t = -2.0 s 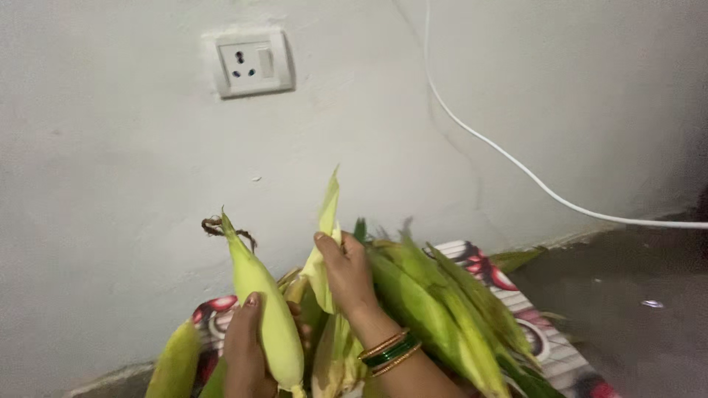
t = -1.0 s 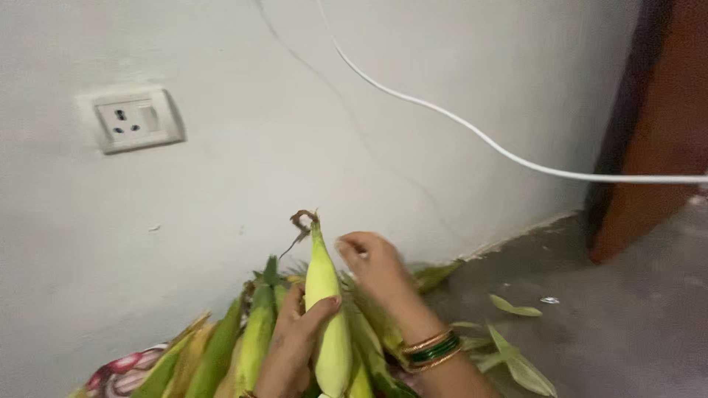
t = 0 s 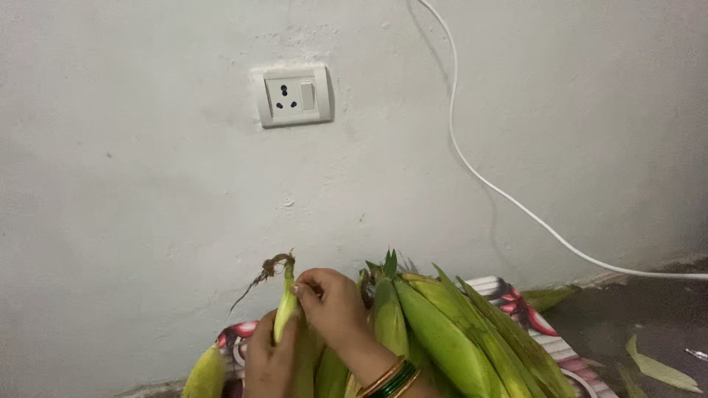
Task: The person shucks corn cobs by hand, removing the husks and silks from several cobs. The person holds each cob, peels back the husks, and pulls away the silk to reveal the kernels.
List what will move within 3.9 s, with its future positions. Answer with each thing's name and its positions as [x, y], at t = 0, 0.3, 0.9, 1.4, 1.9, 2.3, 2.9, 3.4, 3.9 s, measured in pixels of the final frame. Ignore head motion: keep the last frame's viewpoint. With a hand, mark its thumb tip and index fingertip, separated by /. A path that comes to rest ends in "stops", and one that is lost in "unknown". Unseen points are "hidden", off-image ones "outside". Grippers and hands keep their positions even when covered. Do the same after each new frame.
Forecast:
pale green corn cob with brown silk: [290, 326] [286, 348] [280, 348] [278, 368] [239, 360] [227, 365] [230, 334] [219, 336] [193, 334]
bunch of pale corn husk strips: hidden hidden hidden hidden [271, 341] [252, 358] [258, 314] [310, 314] [263, 373]
left hand: [294, 315]/[292, 312] [268, 308]/[287, 307] [251, 305]/[277, 313] [255, 311]/[269, 319] [184, 320]/[204, 328] [177, 327]/[195, 327] [241, 313]/[243, 317] [211, 317]/[250, 317] [206, 318]/[198, 322]
right hand: [294, 285]/[297, 282] [278, 292]/[277, 283] [276, 301]/[279, 301] [272, 324]/[272, 317] [287, 298]/[286, 305] outside/[231, 340] [275, 327]/[275, 319] [321, 277]/[307, 293] outside/[263, 368]

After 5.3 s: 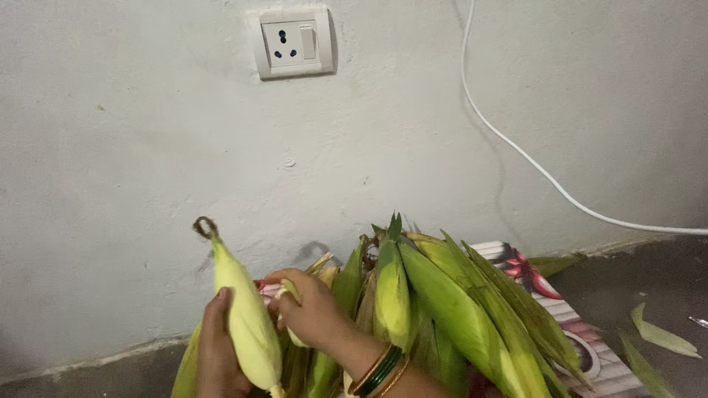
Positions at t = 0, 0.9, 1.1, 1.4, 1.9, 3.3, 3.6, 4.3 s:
pale green corn cob with brown silk: [246, 315] [287, 318] [288, 323] [292, 330] [288, 327] [233, 313] [233, 281] [251, 309]
bunch of pale corn husk strips: [292, 310] [318, 297] [320, 294] [317, 286] [316, 302] [282, 280] [306, 263] [321, 285]
left hand: [223, 290]/[255, 289] [260, 297]/[284, 297] [273, 296]/[289, 297] [302, 296]/[299, 295] [297, 295]/[288, 288] [189, 303]/[195, 296] [273, 288]/[259, 289] [241, 299]/[266, 294]
right hand: [280, 298]/[268, 287] [297, 261]/[291, 269] [298, 266]/[294, 277] [298, 269]/[297, 277] [303, 271]/[300, 286] [266, 300]/[281, 305] [287, 274]/[288, 289] [298, 268]/[299, 272]

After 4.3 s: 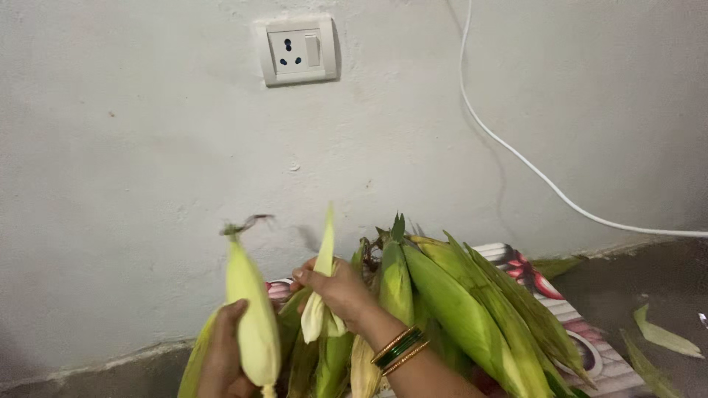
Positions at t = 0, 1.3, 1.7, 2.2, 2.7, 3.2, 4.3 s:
pale green corn cob with brown silk: [252, 312] [219, 315] [202, 315] [286, 340] [291, 342] [280, 332] [237, 327]
bunch of pale corn husk strips: [322, 287] [292, 342] [288, 315] [299, 303] [305, 302] [305, 290] [301, 332]
left hand: [242, 302]/[267, 297] [210, 298]/[220, 299] [208, 297]/[200, 299] [257, 302]/[272, 291] [271, 313]/[268, 300] [252, 297]/[264, 293] [212, 295]/[248, 292]
right hand: [299, 271]/[299, 275] [262, 380]/[277, 363] [272, 334]/[304, 342] [267, 320]/[282, 300] [276, 315]/[289, 301] [291, 283]/[290, 285] [274, 339]/[276, 346]

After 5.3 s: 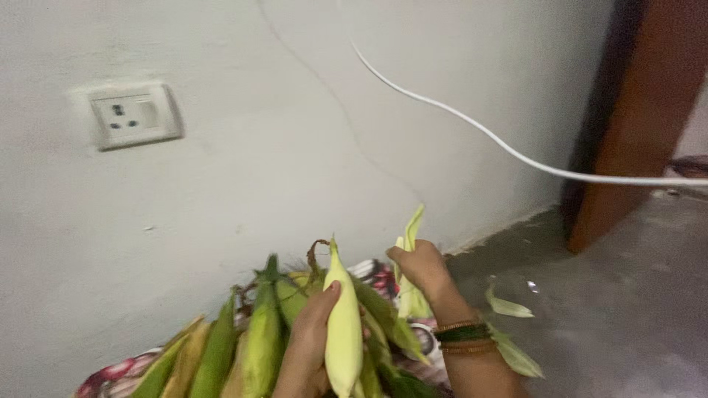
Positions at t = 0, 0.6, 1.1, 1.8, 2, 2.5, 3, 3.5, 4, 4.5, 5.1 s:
pale green corn cob with brown silk: [342, 323] [383, 306] [213, 338] [183, 364] [177, 368] [162, 354] [42, 392] [46, 385] [63, 385] [97, 375] [149, 375]
bunch of pale corn husk strips: [410, 271] [517, 312] stops
crumpled pale corn husks: hidden hidden hidden hidden [182, 309] [188, 309] [200, 333] [212, 355] [140, 395] [149, 347] [195, 340]
left hand: [334, 284]/[348, 300] [375, 270]/[383, 272] [194, 297]/[209, 293] [175, 330]/[182, 329] [171, 333]/[168, 335] [158, 338]/[177, 339] [9, 383]/[47, 375] [28, 366]/[58, 362] [56, 356]/[73, 362] [43, 368]/[89, 359] [147, 342]/[138, 339]
right hand: [389, 251]/[396, 260] [392, 249]/[385, 255] [204, 276]/[210, 279] [187, 305]/[192, 313] [191, 311]/[188, 326] [205, 293]/[190, 302] [235, 280]/[228, 292] outside/[138, 391] outside [110, 374]/[142, 363] [165, 314]/[168, 315]

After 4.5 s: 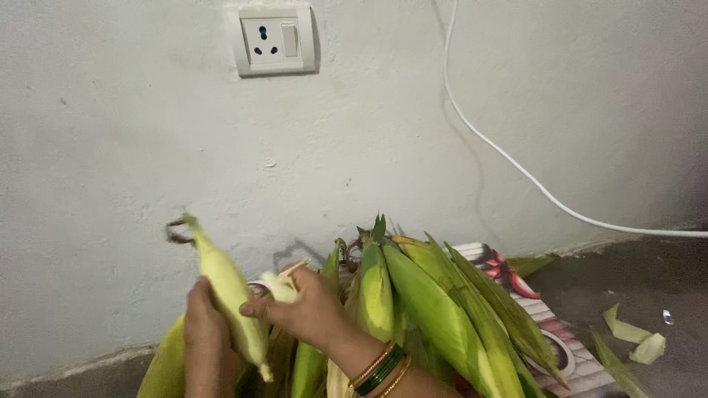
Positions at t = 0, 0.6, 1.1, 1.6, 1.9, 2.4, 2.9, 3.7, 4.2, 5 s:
pale green corn cob with brown silk: [232, 298] [276, 313] [203, 306] [229, 313] [258, 312] [285, 334] [282, 342] [264, 352] [258, 348] [269, 344]
crumpled pale corn husks: [282, 287] [317, 291] [306, 305] [289, 343] [312, 310] [322, 299] [316, 295] [292, 300] [294, 298] [298, 299]
left hand: [197, 281]/[226, 282] [278, 282]/[266, 276] [184, 279]/[167, 286] [223, 274]/[221, 275] [238, 271]/[246, 279] [280, 283]/[296, 294] [275, 276]/[291, 273] [235, 277]/[242, 276] [203, 276]/[212, 277] [240, 277]/[263, 278]
right hand: [252, 304]/[274, 300] [296, 260]/[295, 260] [274, 282]/[274, 289] [245, 344]/[263, 347] [284, 275]/[288, 282] [292, 261]/[292, 260] [289, 262]/[286, 258] [261, 277]/[257, 275] [269, 279]/[264, 277] [269, 281]/[270, 285]

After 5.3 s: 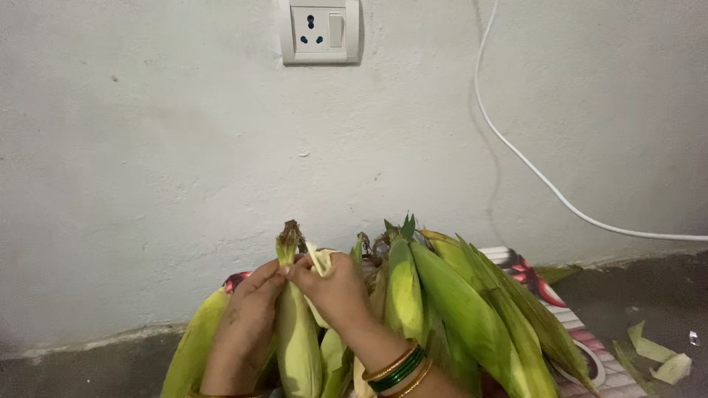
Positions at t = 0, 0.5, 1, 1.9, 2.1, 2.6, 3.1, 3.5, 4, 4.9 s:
pale green corn cob with brown silk: [297, 329] [292, 327] [289, 333] [245, 316] [255, 313] [249, 267] [230, 284] [281, 296] [306, 300] [297, 308]
crumpled pale corn husks: [321, 287] [316, 287] [316, 295] [291, 300] [288, 295] [325, 263] [326, 268] [330, 269] [342, 255] [337, 277]
left hand: [280, 271]/[298, 265] [264, 257]/[285, 269] [268, 252]/[282, 266] [175, 273]/[192, 276] [181, 267]/[189, 267] [265, 256]/[264, 259] [233, 265]/[228, 262] [257, 257]/[284, 273] [302, 273]/[311, 278] [293, 272]/[307, 279]
right hand: [285, 268]/[295, 278] [296, 268]/[296, 281] [293, 272]/[297, 287] [255, 340]/[274, 316] [270, 303]/[289, 303] [322, 246]/[307, 264] [315, 249]/[320, 277] [299, 262]/[306, 274] [315, 250]/[317, 256] [325, 254]/[319, 263]

